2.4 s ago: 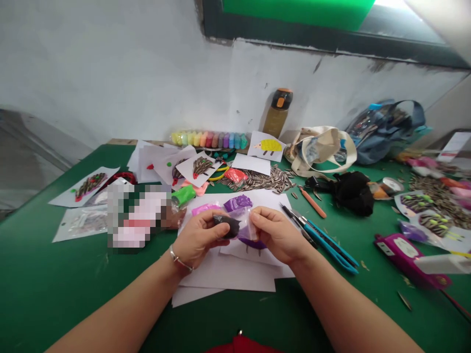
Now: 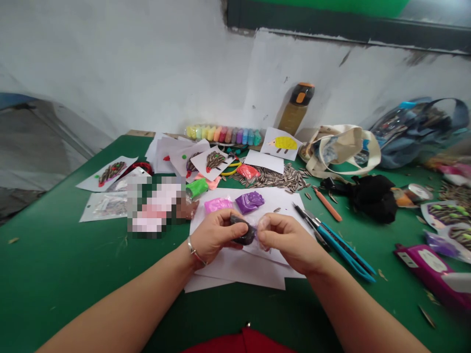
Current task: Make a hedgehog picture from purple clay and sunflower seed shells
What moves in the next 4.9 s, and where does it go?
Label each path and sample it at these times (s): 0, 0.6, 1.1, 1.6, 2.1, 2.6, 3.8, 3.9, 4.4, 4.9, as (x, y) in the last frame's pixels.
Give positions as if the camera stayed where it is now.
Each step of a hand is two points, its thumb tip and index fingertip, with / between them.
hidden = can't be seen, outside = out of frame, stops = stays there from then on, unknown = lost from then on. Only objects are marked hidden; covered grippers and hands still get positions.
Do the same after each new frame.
black clay in clear bag: (244, 231) (242, 233) (243, 235) (245, 238) (244, 236) (245, 238) (251, 231) (253, 230) (254, 227) (251, 234)
left hand: (250, 226)/(243, 225) (254, 233)/(247, 227) (253, 236)/(249, 231) (253, 234)/(249, 231) (254, 233)/(248, 230) (254, 237)/(249, 232) (248, 233)/(250, 230) (245, 234)/(250, 234) (247, 242)/(250, 241) (243, 239)/(247, 245)
right hand: (257, 236)/(263, 238) (260, 231)/(258, 238) (252, 243)/(260, 245) (259, 243)/(261, 245) (260, 237)/(260, 247) (256, 236)/(263, 243) (252, 239)/(248, 250) (253, 239)/(250, 251) (250, 240)/(252, 256) (257, 237)/(261, 250)

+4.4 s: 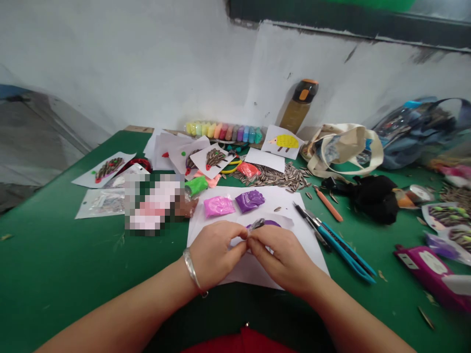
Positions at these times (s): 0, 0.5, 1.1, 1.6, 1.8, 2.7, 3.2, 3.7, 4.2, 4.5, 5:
black clay in clear bag: (255, 227) (251, 233) (245, 236) (241, 232) (241, 231) (240, 230) (221, 208) (217, 206) (214, 205) stops
card with purple clay hedgehog: (268, 225) (268, 225) (268, 225) (268, 225) (268, 225) (268, 225) (268, 225) (268, 225) (268, 225) (265, 235) (261, 227)
pink clay bag: (219, 206) (219, 206) (219, 206) (219, 206) (219, 206) (219, 206) (216, 202) (212, 198) (207, 201) stops
large white paper sheet: (246, 268) (246, 268) (246, 268) (246, 268) (246, 268) (246, 268) (246, 268) (246, 268) (246, 268) (254, 266) (254, 259)
left hand: (247, 242)/(250, 240) (243, 239)/(247, 245) (260, 260)/(260, 214) (255, 243)/(252, 220) (254, 241)/(252, 219) (254, 240)/(253, 217) (233, 210)/(227, 192) (241, 223)/(246, 208) (240, 229)/(242, 216) (252, 256)/(254, 226) (254, 244)/(246, 215)
right hand: (250, 240)/(252, 256) (257, 237)/(261, 250) (257, 238)/(261, 251) (259, 234)/(265, 223) (262, 233)/(265, 232) (260, 230)/(255, 231) (278, 204)/(274, 214) (282, 203)/(282, 213) (289, 199)/(287, 209) (290, 200)/(290, 199) (291, 197)/(292, 204)

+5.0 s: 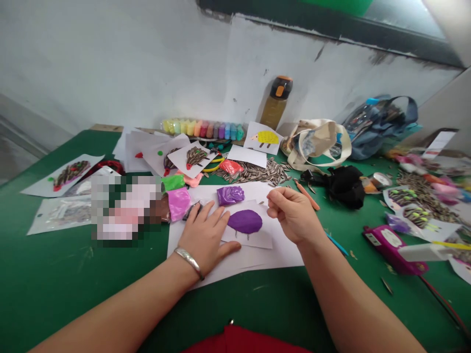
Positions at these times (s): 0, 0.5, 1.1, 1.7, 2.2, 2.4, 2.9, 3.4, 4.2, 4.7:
right hand: (270, 191)/(271, 198) (261, 199)/(260, 198) (257, 202)/(266, 212) (253, 207)/(251, 203) (250, 207)/(257, 221) (248, 214)/(245, 213) (246, 215)/(246, 221) (229, 219)/(224, 223) (227, 221)/(223, 223) (222, 224)/(221, 225)

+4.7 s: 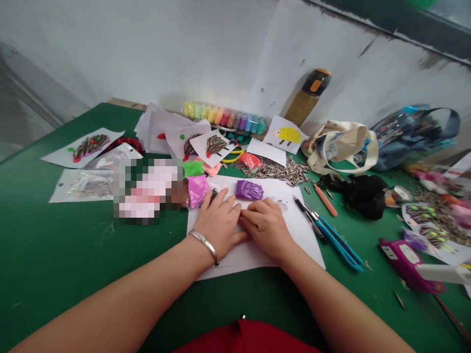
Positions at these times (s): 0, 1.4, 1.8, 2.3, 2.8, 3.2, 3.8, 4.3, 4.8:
right hand: (241, 216)/(238, 217) (243, 211)/(234, 201) (246, 215)/(235, 203) (259, 222)/(241, 203) (260, 223)/(242, 209) (255, 224)/(239, 211) (261, 221)/(242, 207) (262, 222)/(241, 205) (261, 221)/(239, 203)

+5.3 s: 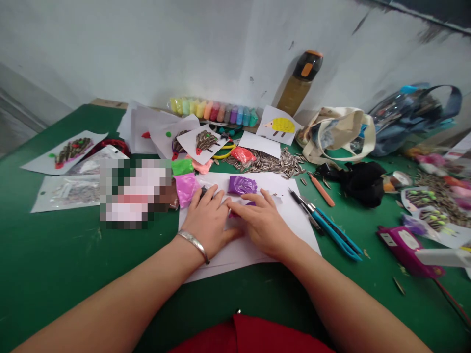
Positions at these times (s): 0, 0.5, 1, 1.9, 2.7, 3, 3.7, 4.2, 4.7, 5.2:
purple clay bag: (242, 185) (242, 185) (242, 185) (242, 185) (242, 185) (242, 185) (244, 183) (241, 167) (258, 198) (248, 194)
left hand: (241, 229)/(232, 202) (240, 228)/(232, 201) (240, 228)/(235, 205) (218, 189)/(223, 184) (216, 192)/(218, 185) (214, 194)/(217, 188) (244, 193)/(246, 176) (245, 163)/(246, 175) (258, 189)/(261, 201) (259, 198)/(252, 202)
right hand: (253, 218)/(228, 203) (290, 207)/(264, 201) (283, 220)/(262, 213) (284, 210)/(270, 205) (280, 234)/(263, 232) (263, 259)/(247, 266) (267, 282)/(252, 290) (274, 247)/(257, 249) (274, 193)/(266, 192) (271, 185)/(262, 196)

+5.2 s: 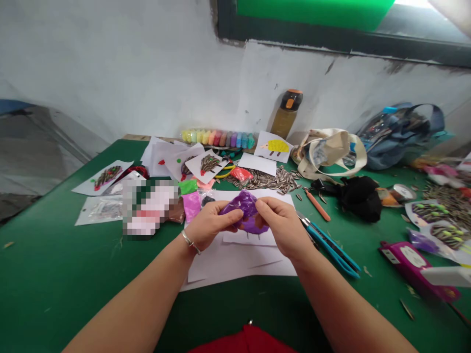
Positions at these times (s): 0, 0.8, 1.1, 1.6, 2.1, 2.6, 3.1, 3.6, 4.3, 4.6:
purple clay bag: (242, 209) (244, 210) (247, 209) (246, 214) (252, 209) (232, 215) (223, 207) (226, 209) stops
pink clay bag: (192, 206) (192, 206) (192, 206) (192, 206) (192, 206) (199, 201) (204, 197) (204, 202) (204, 207) (204, 207)
green clay bag: (188, 186) (188, 186) (188, 186) (188, 186) (188, 186) (187, 188) (193, 185) (197, 185) (205, 186) (200, 188)
left hand: (247, 212)/(244, 216) (251, 219)/(248, 217) (251, 221)/(251, 218) (252, 226)/(253, 223) (219, 195)/(218, 191) (216, 202)/(221, 192) (201, 194)/(206, 186) (197, 199)/(208, 190) (201, 187)/(206, 182) (188, 181)/(192, 177)
right hand: (257, 201)/(252, 210) (259, 207)/(261, 210) (263, 207)/(264, 206) (261, 214)/(256, 206) (266, 206)/(264, 199) (242, 206)/(239, 204) (230, 222)/(222, 219) (217, 271)/(221, 276) (215, 280)/(218, 284) (216, 277)/(220, 285)

